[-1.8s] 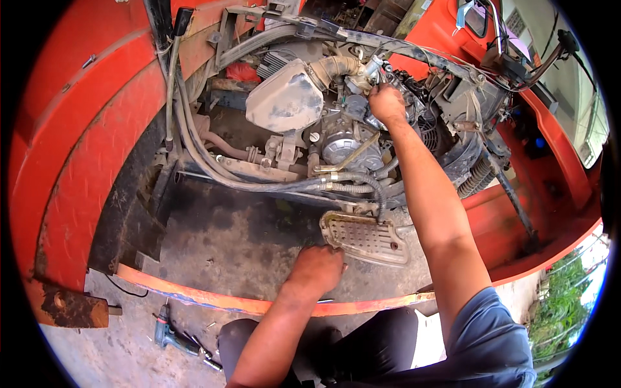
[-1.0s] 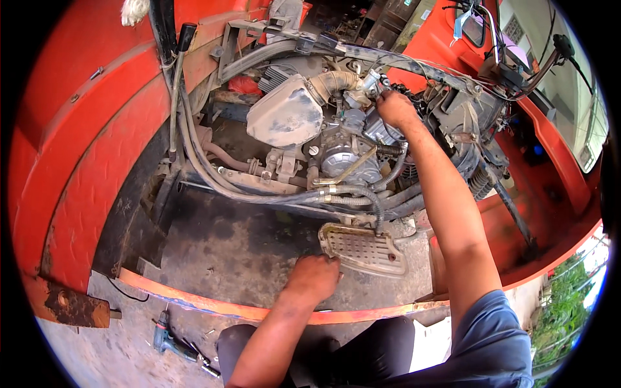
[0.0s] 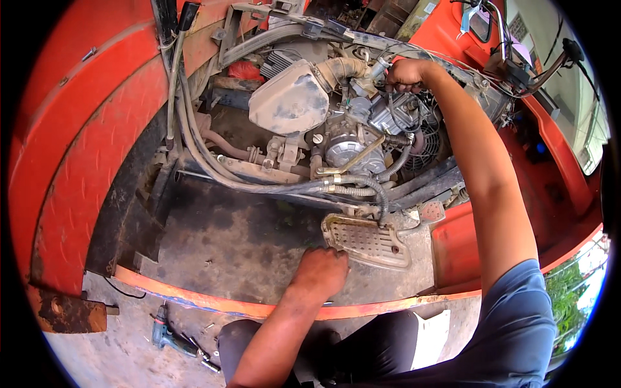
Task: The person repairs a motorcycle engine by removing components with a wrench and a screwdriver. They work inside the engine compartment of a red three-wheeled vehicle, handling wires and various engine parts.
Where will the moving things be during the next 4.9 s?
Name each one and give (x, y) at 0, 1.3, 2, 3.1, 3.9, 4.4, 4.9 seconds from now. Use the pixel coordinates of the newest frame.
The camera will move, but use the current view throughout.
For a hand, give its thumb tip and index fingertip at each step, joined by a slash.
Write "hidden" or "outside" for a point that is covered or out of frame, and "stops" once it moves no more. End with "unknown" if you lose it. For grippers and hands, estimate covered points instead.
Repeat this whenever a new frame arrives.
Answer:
small silver combination wrench: hidden hidden (406, 141) hidden outside (528, 334) (535, 277)
left hand: (346, 269)/(338, 261) (369, 80)/(353, 66) (351, 84)/(346, 63) (234, 375)/(225, 366) (477, 355)/(469, 355) (529, 290)/(526, 290) (503, 282)/(504, 287)
right hand: (389, 84)/(390, 92) (383, 88)/(384, 96) (414, 146)/(406, 160) unknown

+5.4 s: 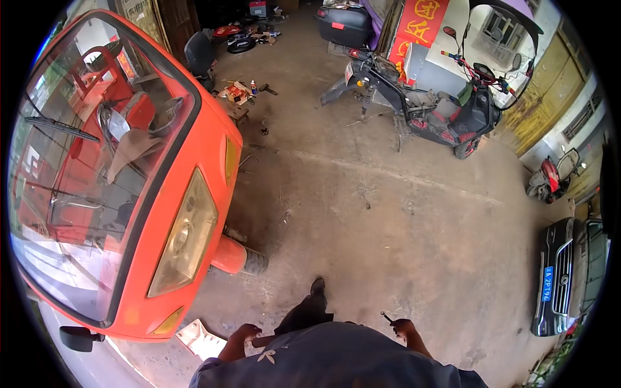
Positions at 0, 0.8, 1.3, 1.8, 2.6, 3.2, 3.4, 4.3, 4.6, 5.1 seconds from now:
small silver combination wrench: (390, 320) (295, 97) (225, 91) (206, 102) (171, 124) (176, 120) (172, 115) (160, 131) (161, 123) (162, 130)
left hand: (254, 334)/(257, 332) (267, 118)/(265, 124) (228, 84)/(230, 88) (205, 100)/(208, 103) (173, 122)/(171, 124) (174, 118)/(175, 120) (170, 113)/(171, 115) (161, 131)/(160, 133) (161, 125)/(160, 127) (161, 132)/(160, 135)
right hand: (390, 326)/(388, 325) (303, 100)/(307, 105) (241, 88)/(238, 93) (216, 93)/(215, 96) (218, 107)/(216, 112) (172, 112)/(171, 115) (156, 93)/(155, 94) (157, 136)/(156, 136) (166, 153)/(164, 155) (180, 184)/(180, 185)

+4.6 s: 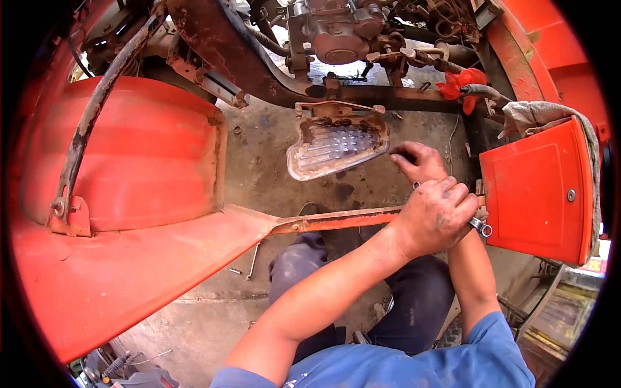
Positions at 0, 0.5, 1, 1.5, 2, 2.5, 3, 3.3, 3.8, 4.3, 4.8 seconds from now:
small silver combination wrench: (475, 223) (445, 198) (425, 161) (379, 122) (383, 123) (393, 125) (391, 128) (387, 125) (387, 119) (381, 122) (382, 122)
left hand: (465, 216)/(465, 204) (445, 186)/(435, 176) (431, 149)/(426, 146) (390, 114)/(388, 114) (391, 114)/(388, 114) (399, 119)/(395, 118) (399, 121)/(396, 122) (394, 118)/(390, 118) stops
right hand: (392, 155)/(394, 149) (321, 130)/(321, 131) (337, 134)/(332, 130) (402, 37)/(396, 36) outside outside outside outside outside outside outside

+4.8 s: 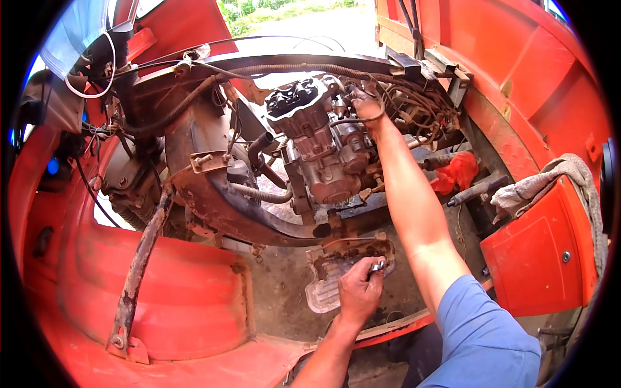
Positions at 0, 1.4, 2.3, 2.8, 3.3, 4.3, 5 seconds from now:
small silver combination wrench: (376, 267) (379, 270) (383, 270) (384, 272) (387, 271) (391, 274) (394, 276)
left hand: (382, 261)/(380, 260) (382, 268)/(382, 267) (381, 270)/(383, 266) (383, 271)/(385, 266) (386, 273)/(387, 268) (387, 276)/(385, 271) (390, 278)/(387, 275)
right hand: (350, 98)/(344, 83) (348, 98)/(341, 79) (349, 84)/(353, 79) (352, 93)/(356, 86) (351, 100)/(346, 83) (353, 84)/(352, 80) (352, 92)/(351, 88)

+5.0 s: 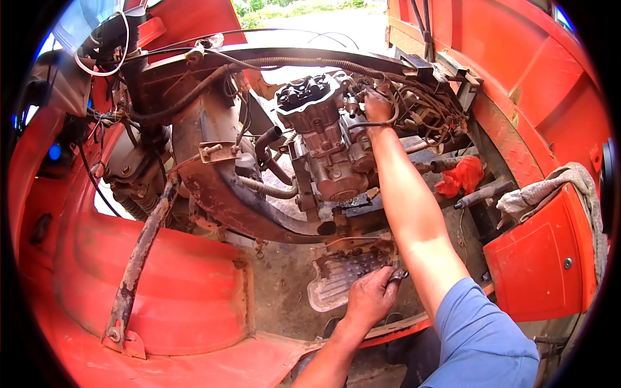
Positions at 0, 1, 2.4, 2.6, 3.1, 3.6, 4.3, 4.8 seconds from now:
small silver combination wrench: (398, 276) (404, 281) (408, 284) (404, 285) (413, 286) (410, 293) stops
left hand: (394, 279)/(391, 275) (399, 286)/(395, 280) (401, 289)/(396, 285) (400, 289)/(395, 284) (403, 290)/(398, 284) (404, 296)/(400, 289) stops
right hand: (362, 91)/(361, 87) (357, 103)/(347, 87) (361, 100)/(357, 82) (363, 103)/(358, 85) (364, 84)/(367, 79) (365, 86)/(365, 80) (363, 83)/(362, 74) (364, 87)/(359, 78)

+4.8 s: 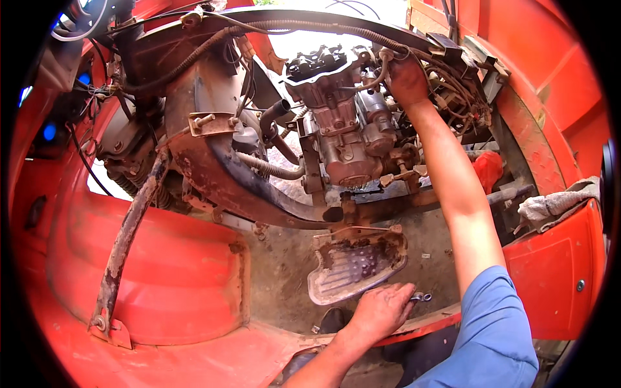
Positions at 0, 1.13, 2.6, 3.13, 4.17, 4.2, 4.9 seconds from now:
small silver combination wrench: (418, 298) (423, 301) (429, 309) (428, 306) (414, 296) (415, 297) (412, 291)
left hand: (410, 303)/(409, 292) (413, 306)/(415, 293) (415, 313)/(416, 303) (414, 311)/(418, 297) (409, 302)/(404, 296) (409, 302)/(404, 297) (409, 296)/(403, 291)
right hand: (384, 63)/(379, 53) (388, 62)/(381, 51) (393, 60)/(386, 46) (391, 69)/(392, 51) (382, 54)/(369, 52) (382, 53)/(369, 51) (378, 47)/(364, 45)

